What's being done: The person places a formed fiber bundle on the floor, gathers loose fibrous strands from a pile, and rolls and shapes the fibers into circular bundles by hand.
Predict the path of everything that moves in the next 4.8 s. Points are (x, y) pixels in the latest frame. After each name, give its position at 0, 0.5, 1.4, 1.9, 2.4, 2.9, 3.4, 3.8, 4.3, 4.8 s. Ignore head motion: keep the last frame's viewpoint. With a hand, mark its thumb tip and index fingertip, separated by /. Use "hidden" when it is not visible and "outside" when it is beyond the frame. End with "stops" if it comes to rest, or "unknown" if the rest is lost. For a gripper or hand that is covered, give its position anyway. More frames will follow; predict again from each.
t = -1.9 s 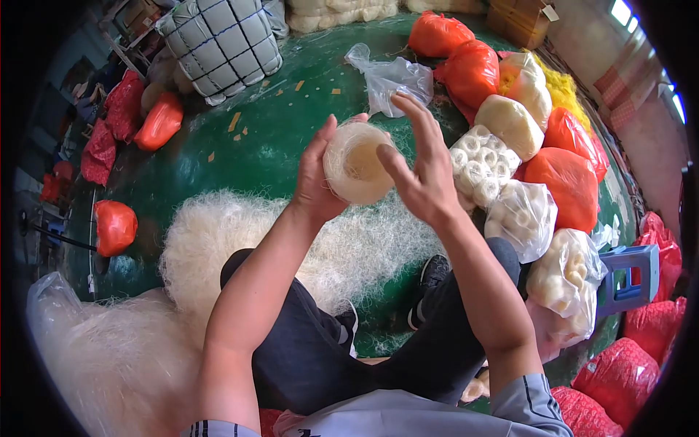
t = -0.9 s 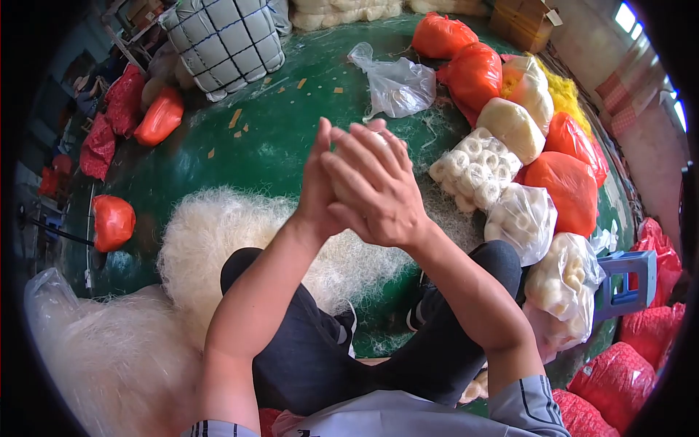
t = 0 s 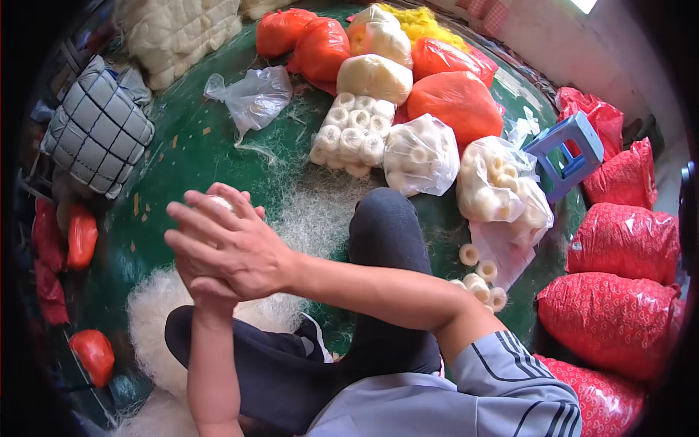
cream fiber nest: (216, 235) (277, 323) (290, 333) (341, 321) (510, 310) (490, 324) (485, 315) (486, 317) hidden hidden
right hand: (199, 289)/(174, 235) (275, 376)/(240, 337) (268, 348)/(258, 304) (407, 314)/(404, 280) (516, 320)/(515, 314) (492, 330)/(490, 331) (482, 328)/(481, 329) (496, 336)/(495, 337) (494, 204)/(492, 188) (258, 279)/(248, 248)

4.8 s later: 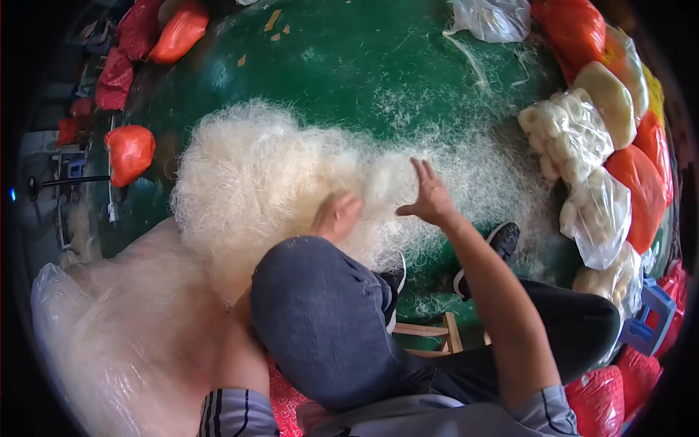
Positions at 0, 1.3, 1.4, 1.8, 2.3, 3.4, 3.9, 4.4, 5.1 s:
cream fiber bundle: hidden (404, 109) (418, 102) (572, 21) hidden (553, 106) (552, 100) (545, 115) (525, 137)
left hand: (354, 209)/(358, 207) (314, 164)/(313, 148) (307, 166)/(307, 151) (299, 197)/(290, 169) (502, 111)/(503, 92) (579, 126)/(530, 7) (540, 78)/(549, 62) (533, 112)/(540, 86) (526, 119)/(519, 102)
right hand: (401, 206)/(413, 162) (398, 115)/(395, 99) (412, 98)/(411, 85) (568, 47)/(558, 25) (600, 17)/outside (563, 135)/(567, 111) (555, 110)/(539, 77) (552, 127)/(556, 107) (528, 131)/(535, 109)

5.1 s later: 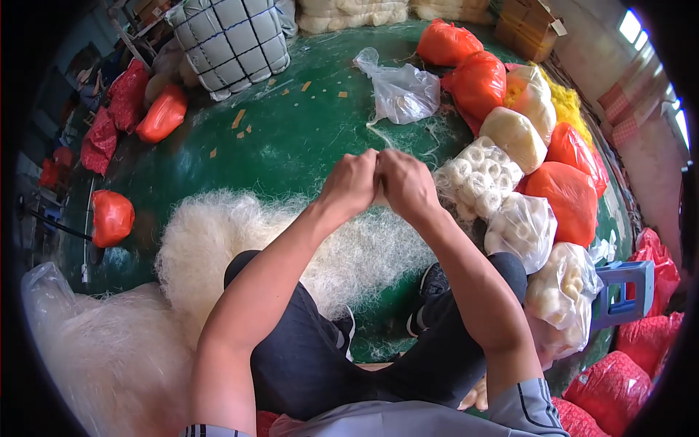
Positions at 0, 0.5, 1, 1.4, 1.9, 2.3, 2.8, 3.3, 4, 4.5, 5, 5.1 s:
cream fiber bundle: (379, 178) (381, 171) (379, 164) (388, 163) (382, 167) (382, 165) (379, 168) (379, 182) (379, 167) (380, 175) (387, 160) (384, 167)
left hand: (374, 168)/(374, 160) (378, 171)/(377, 165) (375, 168)/(371, 171) (374, 172)/(370, 162) (375, 169)/(372, 168) (380, 166)/(375, 167) (375, 176)/(375, 166) (375, 177)/(373, 176) (370, 170)/(371, 165) (380, 169)/(376, 161) (381, 162)/(379, 153) (382, 167)/(381, 156)
right hand: (380, 174)/(382, 161) (383, 173)/(388, 167) (383, 168)/(385, 157) (389, 168)/(390, 161) (380, 170)/(380, 162) (382, 171)/(383, 166) (382, 175)/(386, 168) (382, 180)/(385, 175) (379, 177)/(384, 175) (387, 174)/(387, 167) (384, 168)/(386, 166) (390, 162)/(391, 156)

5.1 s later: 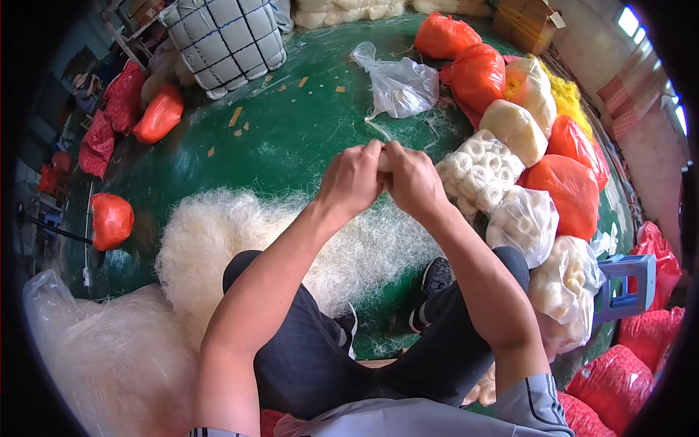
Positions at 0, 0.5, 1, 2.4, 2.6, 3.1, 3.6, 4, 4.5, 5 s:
cream fiber bundle: (383, 163) (385, 157) (382, 174) (384, 163) (381, 178) (383, 169) (380, 170) (380, 172) (381, 178) (383, 173)
left hand: (381, 163)/(380, 152) (383, 161)/(378, 154) (380, 166)/(376, 156) (386, 173)/(382, 168) (376, 174)/(374, 168) (381, 173)/(377, 170) (379, 177)/(384, 173) (381, 175)/(389, 162) (372, 173)/(381, 168) (378, 173)/(388, 168)
right hand: (390, 158)/(390, 152) (386, 166)/(392, 159) (383, 169)/(390, 168) (387, 170)/(392, 164) (383, 176)/(389, 166) (383, 180)/(388, 171) (380, 173)/(388, 167) (384, 176)/(384, 161) (385, 181)/(383, 171) (383, 179)/(386, 178)

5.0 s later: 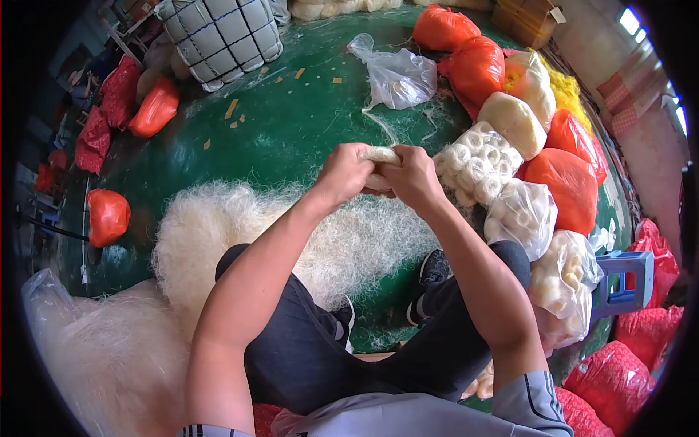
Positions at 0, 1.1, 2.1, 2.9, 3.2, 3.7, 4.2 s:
left hand: (375, 163)/(385, 158) (377, 166)/(374, 157) (373, 163)/(370, 161) (377, 162)/(374, 156) (372, 166)/(377, 167) (371, 163)/(375, 160) (371, 163)/(369, 163)
right hand: (380, 170)/(383, 168) (382, 170)/(387, 161) (389, 161)/(391, 152) (377, 166)/(378, 161) (382, 167)/(385, 164) (384, 170)/(384, 165) (382, 166)/(385, 155)

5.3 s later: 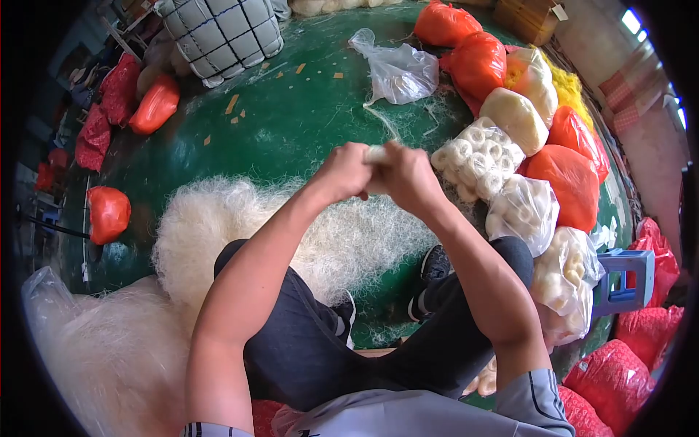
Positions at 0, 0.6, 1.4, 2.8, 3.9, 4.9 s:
right hand: (380, 167)/(387, 159) (383, 163)/(385, 163) (383, 164)/(392, 157) (391, 154)/(393, 148) (383, 171)/(388, 163) (382, 166)/(393, 169)

